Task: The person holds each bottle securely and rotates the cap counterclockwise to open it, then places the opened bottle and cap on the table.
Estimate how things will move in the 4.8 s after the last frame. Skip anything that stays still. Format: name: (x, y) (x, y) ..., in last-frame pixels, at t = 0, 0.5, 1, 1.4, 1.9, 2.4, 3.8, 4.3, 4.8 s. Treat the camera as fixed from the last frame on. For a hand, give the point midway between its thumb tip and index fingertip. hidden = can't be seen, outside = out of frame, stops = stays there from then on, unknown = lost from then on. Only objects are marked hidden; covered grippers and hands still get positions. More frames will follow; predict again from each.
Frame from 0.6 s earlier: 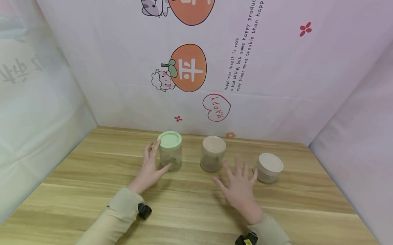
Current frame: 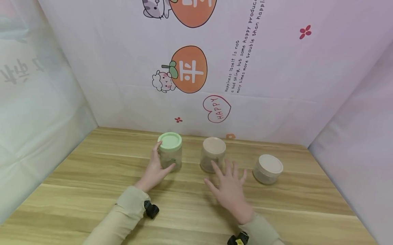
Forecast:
clear plastic jar: (171, 157) (170, 157) (170, 158) (171, 159) (174, 165) (179, 172) (174, 180) (176, 183) (176, 183)
light green lid: (170, 142) (170, 143) (170, 143) (170, 145) (174, 150) (181, 158) (188, 175) (192, 180) (193, 182)
left hand: (172, 152) (169, 152) (171, 152) (172, 154) (175, 160) (182, 166) (182, 180) (185, 183) (185, 184)
right hand: (213, 170) (212, 167) (207, 163) (201, 156) (195, 158) (191, 162) (187, 174) (191, 181) (191, 183)

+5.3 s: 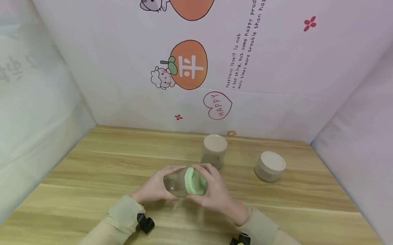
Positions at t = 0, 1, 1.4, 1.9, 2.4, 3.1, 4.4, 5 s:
right hand: (193, 182) (195, 183) (196, 184) (196, 187) (195, 189) (194, 168) (198, 183) (195, 183)

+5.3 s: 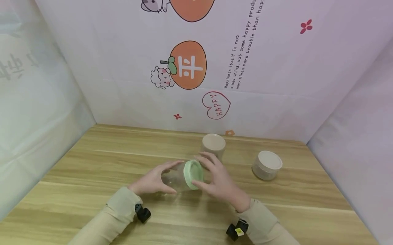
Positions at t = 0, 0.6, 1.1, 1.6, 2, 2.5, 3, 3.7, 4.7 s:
right hand: (196, 169) (195, 167) (195, 169) (196, 172) (196, 178) (198, 182) (194, 183) (196, 166) (196, 173)

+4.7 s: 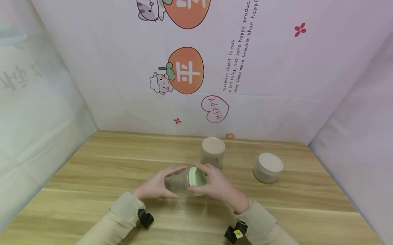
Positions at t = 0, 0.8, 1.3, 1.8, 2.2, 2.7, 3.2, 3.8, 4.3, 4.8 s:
right hand: (195, 176) (192, 184) (193, 188) (193, 188) (201, 166) (196, 166) (194, 172) (192, 177) (192, 180) (191, 181)

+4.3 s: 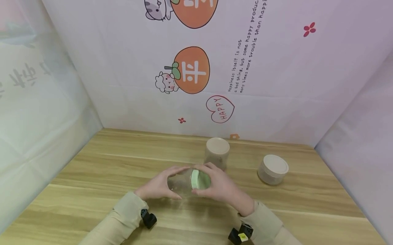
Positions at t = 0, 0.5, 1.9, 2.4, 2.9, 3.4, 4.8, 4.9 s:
clear plastic jar: (184, 182) (184, 182) (184, 178) (177, 180) (153, 175) (124, 171) (127, 166) (133, 164)
light green lid: (201, 181) (200, 180) (208, 175) (209, 181) (194, 189) (178, 192) (168, 192) (168, 192)
left hand: (190, 183) (189, 182) (184, 178) (179, 180) (154, 175) (126, 170) (130, 162) (136, 162)
right hand: (196, 180) (196, 181) (206, 176) (213, 185) (198, 192) (182, 195) (182, 188) (186, 189)

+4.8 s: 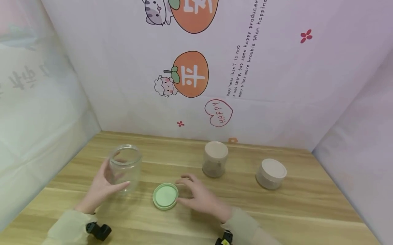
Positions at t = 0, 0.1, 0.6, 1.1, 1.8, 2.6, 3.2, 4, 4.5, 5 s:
clear plastic jar: (125, 169) (131, 167) (151, 159) (160, 156) (168, 155) (168, 153) (169, 153) (173, 153) stops
left hand: (128, 165) (134, 165) (154, 157) (164, 152) (170, 151) (169, 150) (168, 149) (167, 150) (163, 156) (163, 162)
right hand: (180, 191) (184, 192) (207, 191) (217, 189) (223, 187) (222, 187) (222, 186) (228, 176) (228, 164) (224, 160)

